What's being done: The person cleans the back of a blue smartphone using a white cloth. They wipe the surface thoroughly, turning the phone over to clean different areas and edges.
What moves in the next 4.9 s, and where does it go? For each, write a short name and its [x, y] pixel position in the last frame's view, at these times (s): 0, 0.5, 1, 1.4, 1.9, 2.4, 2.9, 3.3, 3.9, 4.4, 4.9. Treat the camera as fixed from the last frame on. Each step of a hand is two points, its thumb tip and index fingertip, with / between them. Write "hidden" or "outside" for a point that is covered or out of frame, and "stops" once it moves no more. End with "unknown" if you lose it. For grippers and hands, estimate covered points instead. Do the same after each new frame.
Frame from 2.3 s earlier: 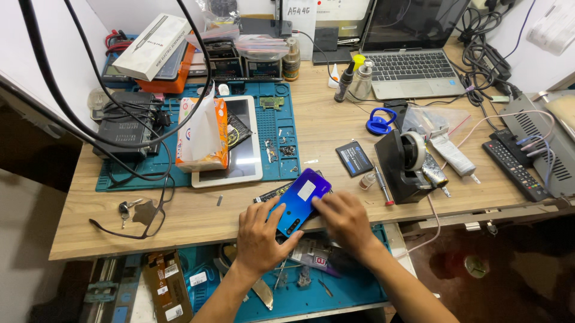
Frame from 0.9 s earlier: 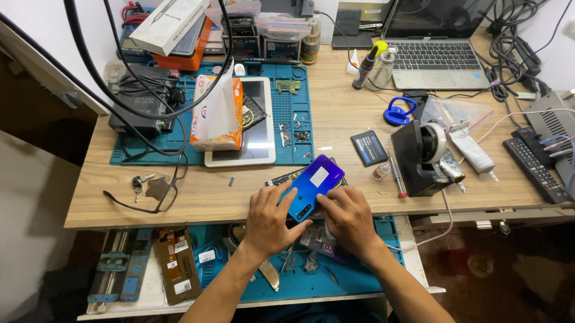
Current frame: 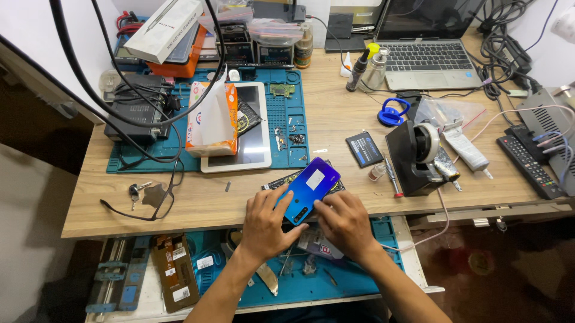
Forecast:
white cleaning cloth: hidden hidden hidden hidden hidden hidden hidden hidden [335, 208] [355, 201] hidden
left hand: [307, 226]/[292, 192] [309, 222]/[293, 192] [308, 223]/[279, 180] [306, 222]/[274, 180] [302, 223]/[263, 181] [294, 222]/[260, 182] [306, 222]/[261, 183] [302, 223]/[262, 182] [307, 226]/[264, 184] [305, 225]/[265, 184] [316, 220]/[307, 183]
right hand: [318, 210]/[317, 203] [315, 208]/[314, 202] [308, 201]/[303, 197] [300, 188]/[295, 188] [290, 190]/[287, 191] [285, 198]/[282, 199] [292, 201]/[285, 205] [288, 199]/[282, 202] [310, 173]/[305, 169] [332, 154]/[328, 155] [341, 196]/[336, 194]

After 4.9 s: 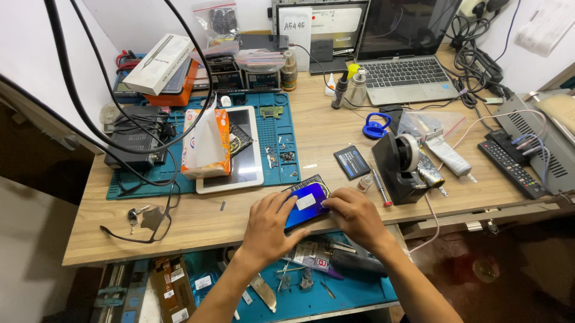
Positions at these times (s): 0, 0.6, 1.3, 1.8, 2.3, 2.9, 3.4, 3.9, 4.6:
blue smartphone: [301, 205] [302, 205] [303, 204] [300, 206] [299, 208] [299, 208] [295, 209] [294, 216] [285, 240]
white cleaning cloth: hidden hidden hidden [361, 246] [348, 257] [336, 257] [328, 232] [321, 233] [346, 266]
left hand: [308, 233]/[297, 197] [304, 224]/[292, 188] [304, 218]/[296, 197] [283, 212]/[281, 209] [341, 248]/[332, 229] [332, 240]/[333, 232] [306, 240]/[309, 230] [298, 241]/[299, 239] [287, 252]/[278, 234]
right hand: [330, 208]/[325, 206] [329, 197]/[322, 199] [317, 219]/[309, 221] [346, 215]/[340, 211] [335, 226]/[333, 224] [339, 233]/[329, 217] [324, 201]/[320, 196] [319, 203]/[317, 199] [344, 233]/[338, 227]

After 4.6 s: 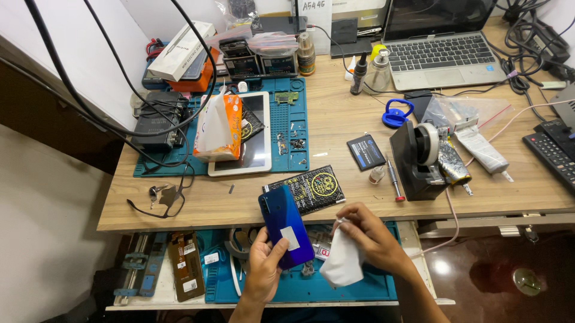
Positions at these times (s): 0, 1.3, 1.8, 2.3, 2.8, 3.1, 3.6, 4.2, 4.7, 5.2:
blue smartphone: [286, 227] [285, 198] [285, 197] [290, 205] [282, 199] [287, 200] [284, 189] [286, 190] [291, 197] [293, 201]
white cleaning cloth: [342, 258] [327, 213] [303, 204] [294, 209] [321, 238] [320, 219] [315, 221] [304, 200] [307, 204] [310, 215]
left hand: [286, 239]/[281, 220] [286, 199]/[288, 180] [286, 197]/[288, 179] [291, 206]/[297, 189] [283, 199]/[289, 184] [289, 199]/[293, 185] [290, 195]/[291, 176] [291, 196]/[293, 176] [297, 202]/[299, 184] [295, 210]/[301, 183]
right hand: [343, 225]/[338, 218] [342, 195]/[349, 190] [318, 205]/[316, 194] [318, 203]/[302, 196] [338, 228]/[330, 216] [333, 208]/[323, 180] [319, 211]/[325, 195] [304, 222]/[293, 212] [309, 223]/[298, 215] [317, 204]/[306, 197]

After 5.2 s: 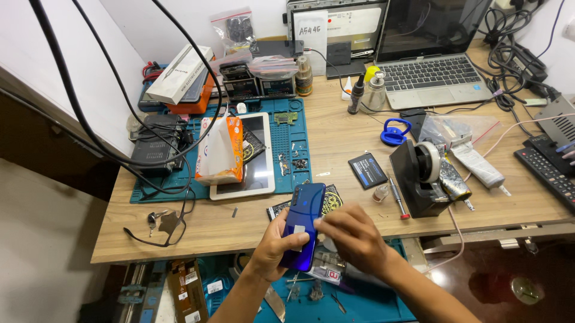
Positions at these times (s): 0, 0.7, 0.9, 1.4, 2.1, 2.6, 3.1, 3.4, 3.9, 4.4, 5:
blue smartphone: [303, 226] [305, 226] [309, 235] [318, 237] [311, 234] [309, 223] [294, 201] [297, 202] [306, 212] [317, 225] [314, 225]
white cleaning cloth: [323, 240] [320, 246] [343, 217] [350, 226] [362, 235] [356, 254] [339, 247] [336, 241] [335, 244] [345, 232] [338, 238]
left hand: [307, 236]/[308, 206] [309, 236]/[311, 209] [315, 245]/[316, 212] [328, 254]/[316, 223] [318, 254]/[305, 220] [284, 227]/[287, 194] [301, 203]/[291, 185] [305, 207]/[292, 187] [313, 216]/[308, 192] [323, 233]/[321, 201] [320, 235]/[322, 201]
right hand: [330, 229]/[318, 223] [324, 259]/[314, 249] [341, 200]/[335, 195] [354, 211]/[349, 206] [359, 213]/[355, 209] [349, 217]/[344, 212] [348, 225]/[345, 218] [338, 231]/[330, 223] [347, 249]/[335, 243] [342, 225]/[334, 219] [342, 232]/[332, 228]

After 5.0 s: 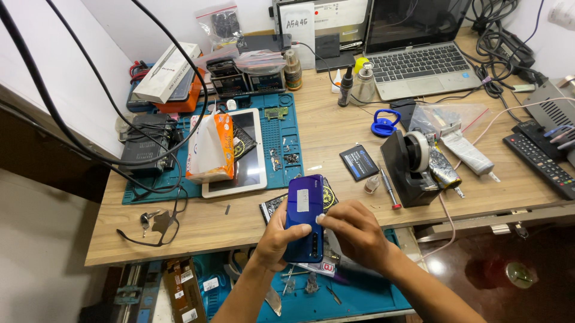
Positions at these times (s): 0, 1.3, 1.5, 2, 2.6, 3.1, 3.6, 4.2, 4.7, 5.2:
blue smartphone: [304, 218] [307, 225] [305, 225] [319, 230] [322, 220] [311, 226] [287, 202] [298, 204] [302, 205] [303, 210]
white cleaning cloth: [327, 230] [336, 204] [329, 234] [348, 218] [329, 212] [345, 214] [318, 174] [329, 166] stops
left hand: [310, 227]/[312, 194] [313, 235]/[315, 196] [310, 234]/[314, 196] [324, 234]/[320, 210] [327, 237]/[321, 215] [313, 237]/[306, 219] [282, 195]/[285, 181] [289, 195]/[297, 180] [302, 196]/[304, 186] [307, 197]/[309, 195]
right hand: [330, 224]/[321, 220] [336, 190]/[330, 186] [332, 226]/[321, 220] [357, 200]/[354, 192] [335, 218]/[329, 208] [347, 189]/[341, 183] [323, 157]/[326, 140] [329, 207]/[320, 215] [331, 206]/[322, 208] [328, 211]/[319, 210]

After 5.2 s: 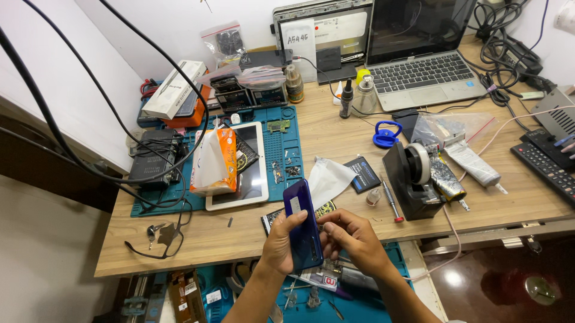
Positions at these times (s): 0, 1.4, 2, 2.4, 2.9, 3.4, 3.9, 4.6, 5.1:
blue smartphone: [303, 224] [306, 232] [305, 233] [306, 233] [309, 234] [316, 245] stops
piece of clear tape: hidden [440, 184] [437, 188] [432, 202] [415, 219] [328, 220] [329, 224] stops
left hand: [306, 212]/[309, 209] [310, 222]/[310, 214] [310, 224]/[309, 213] [310, 222]/[311, 218] [311, 224]/[311, 216] [326, 240]/[323, 215] [320, 234]/[321, 215] [319, 231]/[317, 210] [320, 232]/[318, 211]
right hand: [327, 225]/[318, 224] [447, 190]/[443, 188] [441, 190]/[440, 193] [438, 207]/[439, 214] [423, 224]/[426, 221] [340, 248]/[331, 224] [335, 242]/[334, 230] [330, 239]/[338, 220] [334, 239]/[335, 233]

